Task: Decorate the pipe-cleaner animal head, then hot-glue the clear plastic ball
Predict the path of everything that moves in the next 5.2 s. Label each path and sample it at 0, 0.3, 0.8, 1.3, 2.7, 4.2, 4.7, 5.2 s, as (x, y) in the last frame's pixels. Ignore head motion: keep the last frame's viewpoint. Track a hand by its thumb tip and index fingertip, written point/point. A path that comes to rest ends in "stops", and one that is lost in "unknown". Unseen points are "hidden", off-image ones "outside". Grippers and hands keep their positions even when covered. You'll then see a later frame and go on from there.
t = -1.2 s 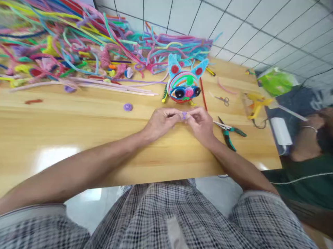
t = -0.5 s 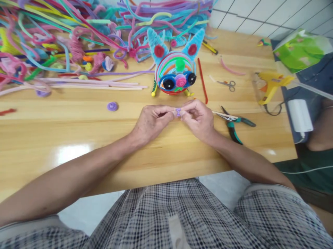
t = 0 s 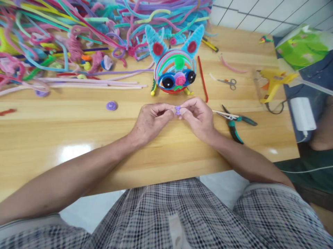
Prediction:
small purple pipe-cleaner coil: (178, 110) (178, 111) (179, 110) (179, 113) (182, 116) stops
left hand: (179, 110)/(179, 116) (180, 112)/(179, 116) (180, 112)/(179, 117) (182, 114)/(180, 118) (179, 119)/(184, 119) (178, 121)/(185, 120) stops
right hand: (179, 110)/(181, 109) (179, 109)/(181, 113) (181, 109)/(182, 114) (180, 111)/(183, 116) (182, 117)/(183, 118) stops

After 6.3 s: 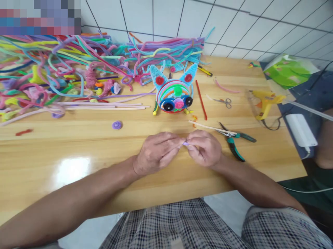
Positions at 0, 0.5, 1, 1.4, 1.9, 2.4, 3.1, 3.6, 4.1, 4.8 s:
small purple pipe-cleaner coil: (186, 143) (183, 139) (181, 135) stops
left hand: (178, 146)/(186, 143) (178, 142)/(184, 140) (178, 137)/(183, 138) stops
right hand: (186, 144)/(184, 145) (183, 138)/(183, 141) (182, 134)/(184, 137) (181, 135)/(180, 131) stops

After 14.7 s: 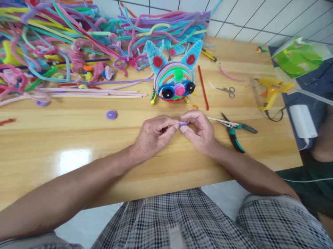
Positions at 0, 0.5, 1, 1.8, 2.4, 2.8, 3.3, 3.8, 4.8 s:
left hand: (179, 127)/(183, 128) (179, 125)/(182, 127) (178, 124)/(182, 125) (179, 124)/(176, 124) stops

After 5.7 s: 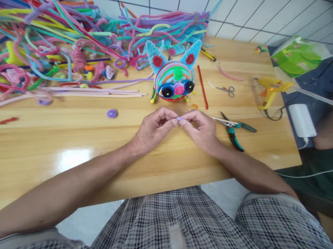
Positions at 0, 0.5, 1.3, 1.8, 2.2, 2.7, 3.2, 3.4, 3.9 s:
left hand: (183, 122)/(176, 122) (180, 122)/(176, 125) (179, 124)/(177, 127) (179, 124)/(177, 127) (178, 125)/(176, 128) (179, 124)/(176, 128) (179, 121)/(175, 125) stops

